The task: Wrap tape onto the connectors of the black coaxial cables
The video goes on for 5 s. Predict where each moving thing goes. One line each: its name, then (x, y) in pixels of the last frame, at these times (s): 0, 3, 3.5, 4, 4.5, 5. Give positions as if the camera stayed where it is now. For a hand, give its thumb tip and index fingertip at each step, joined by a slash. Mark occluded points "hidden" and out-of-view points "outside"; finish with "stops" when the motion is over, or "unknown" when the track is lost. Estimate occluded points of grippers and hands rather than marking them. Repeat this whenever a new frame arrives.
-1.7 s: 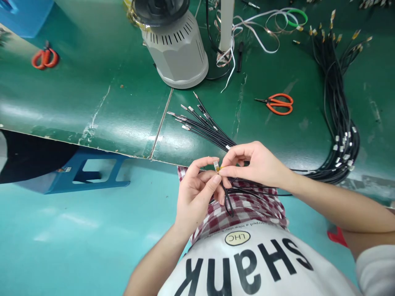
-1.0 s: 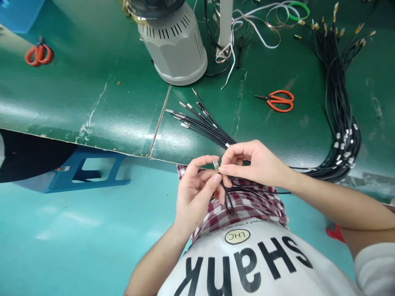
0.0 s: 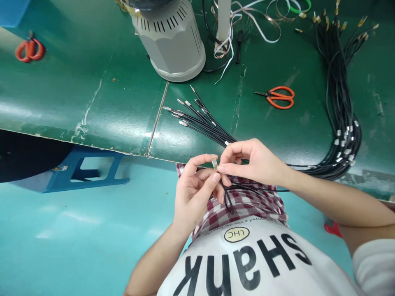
black coaxial cable with metal connector: (228, 199) hidden hidden hidden (208, 205) (206, 205)
small piece of amber tape: (216, 168) hidden hidden hidden (204, 168) (200, 164)

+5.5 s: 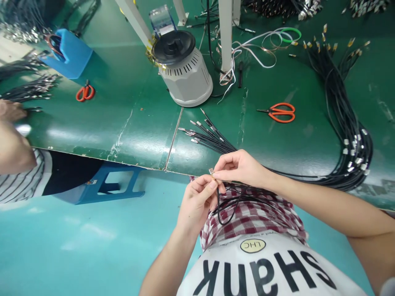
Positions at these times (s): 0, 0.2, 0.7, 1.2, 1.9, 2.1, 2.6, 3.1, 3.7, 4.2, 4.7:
black coaxial cable with metal connector: (218, 212) (217, 211) (216, 227) (215, 230) (203, 208) (203, 208) hidden hidden hidden hidden hidden
black coaxial cable with metal connector: hidden hidden hidden hidden (236, 155) (233, 159) (229, 181) (227, 191) (226, 194) (227, 184) (243, 182)
orange-handled scissors: (280, 113) (280, 113) (280, 113) (280, 113) (280, 113) (280, 113) (280, 113) (280, 113) (280, 113) (282, 121) (294, 172)
left hand: (218, 180)/(218, 186) (219, 182)/(216, 183) (218, 181)/(218, 187) (210, 180)/(209, 184) (194, 179)/(192, 188) (194, 162)/(196, 152) (227, 175)/(240, 178) (222, 170)/(223, 172) (225, 167)/(228, 170) (246, 182)/(248, 180) (260, 183)/(265, 178)
right hand: (214, 178)/(216, 178) (214, 176)/(216, 177) (213, 178)/(214, 175) (214, 167)/(212, 170) (225, 139)/(229, 145) (219, 157)/(224, 160) (224, 156)/(223, 160) (218, 159)/(217, 162) (230, 155)/(230, 157) (293, 123)/(288, 118) (297, 188)/(296, 170)

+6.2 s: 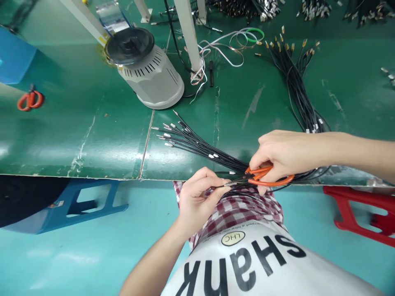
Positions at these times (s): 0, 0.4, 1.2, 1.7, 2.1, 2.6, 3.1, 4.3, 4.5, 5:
black coaxial cable with metal connector: (213, 189) (211, 190) (163, 205) (160, 198) (167, 202) (180, 196) (177, 192) (182, 192) stops
orange-handled scissors: (262, 176) (259, 178) (245, 129) stops
small piece of amber tape: hidden hidden hidden (45, 75) (176, 174) (186, 170) (179, 171) (174, 179) stops
left hand: (228, 189)/(231, 186) (226, 190)/(229, 187) (154, 168)/(168, 170) (146, 177)/(162, 177) (162, 174)/(173, 170) (186, 176)/(184, 177) (174, 174)/(173, 170) (180, 185)/(178, 156) stops
right hand: (256, 190)/(274, 175) (251, 188)/(270, 173) (123, 72)/(131, 80) (51, 72)/(51, 80) (154, 162)/(186, 179) (175, 153)/(191, 171) (180, 173)/(184, 173) (175, 178)/(182, 181) stops

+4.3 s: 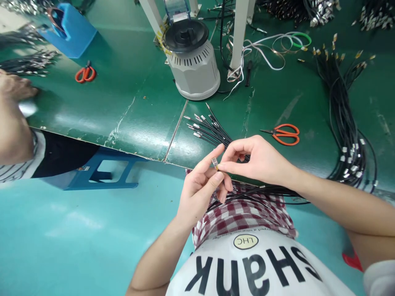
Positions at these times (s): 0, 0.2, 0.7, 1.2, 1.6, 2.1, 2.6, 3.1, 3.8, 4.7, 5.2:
left hand: (223, 174)/(221, 146) (223, 174)/(222, 146) (223, 175)/(222, 147) (223, 174)/(222, 148) (215, 166)/(223, 151) (222, 173)/(217, 177) (222, 174)/(220, 179) (224, 173)/(217, 174) (221, 170)/(215, 175) stops
right hand: (221, 166)/(224, 170) (221, 166)/(224, 170) (221, 166)/(224, 171) (221, 166)/(224, 171) (219, 168)/(223, 172) (220, 171)/(221, 170) (220, 172)/(218, 167) (218, 173)/(220, 167) (217, 168)/(214, 163) (217, 164)/(222, 167) (215, 166)/(220, 165)

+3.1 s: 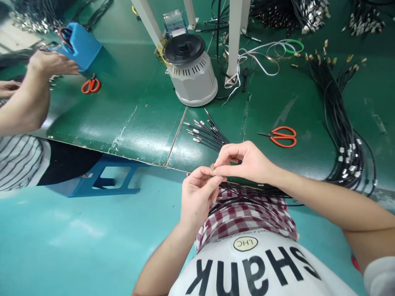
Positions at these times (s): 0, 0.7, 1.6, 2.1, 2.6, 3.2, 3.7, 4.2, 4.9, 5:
black coaxial cable with metal connector: (221, 186) (221, 186) (221, 185) (222, 185) (220, 187) (221, 189) (221, 189) (217, 199) hidden hidden
small piece of amber tape: (213, 169) (210, 168) (210, 168) (211, 167) (214, 170) (216, 168) (216, 169) (208, 179) hidden hidden
left hand: (222, 176)/(215, 177) (218, 174)/(213, 178) (216, 174)/(212, 177) (217, 174)/(215, 178) (217, 177)/(223, 182) (220, 176)/(223, 178) (218, 174)/(227, 173) (212, 181)/(210, 186) (204, 171)/(204, 177) (206, 162)/(206, 158)
right hand: (215, 176)/(217, 170) (213, 171)/(212, 167) (215, 168)/(219, 171) (212, 170)/(217, 169) (218, 171)/(215, 171) (216, 162)/(211, 166) (217, 168)/(217, 169) (222, 157)/(226, 155) (226, 154)/(226, 155) (225, 155)/(226, 156)

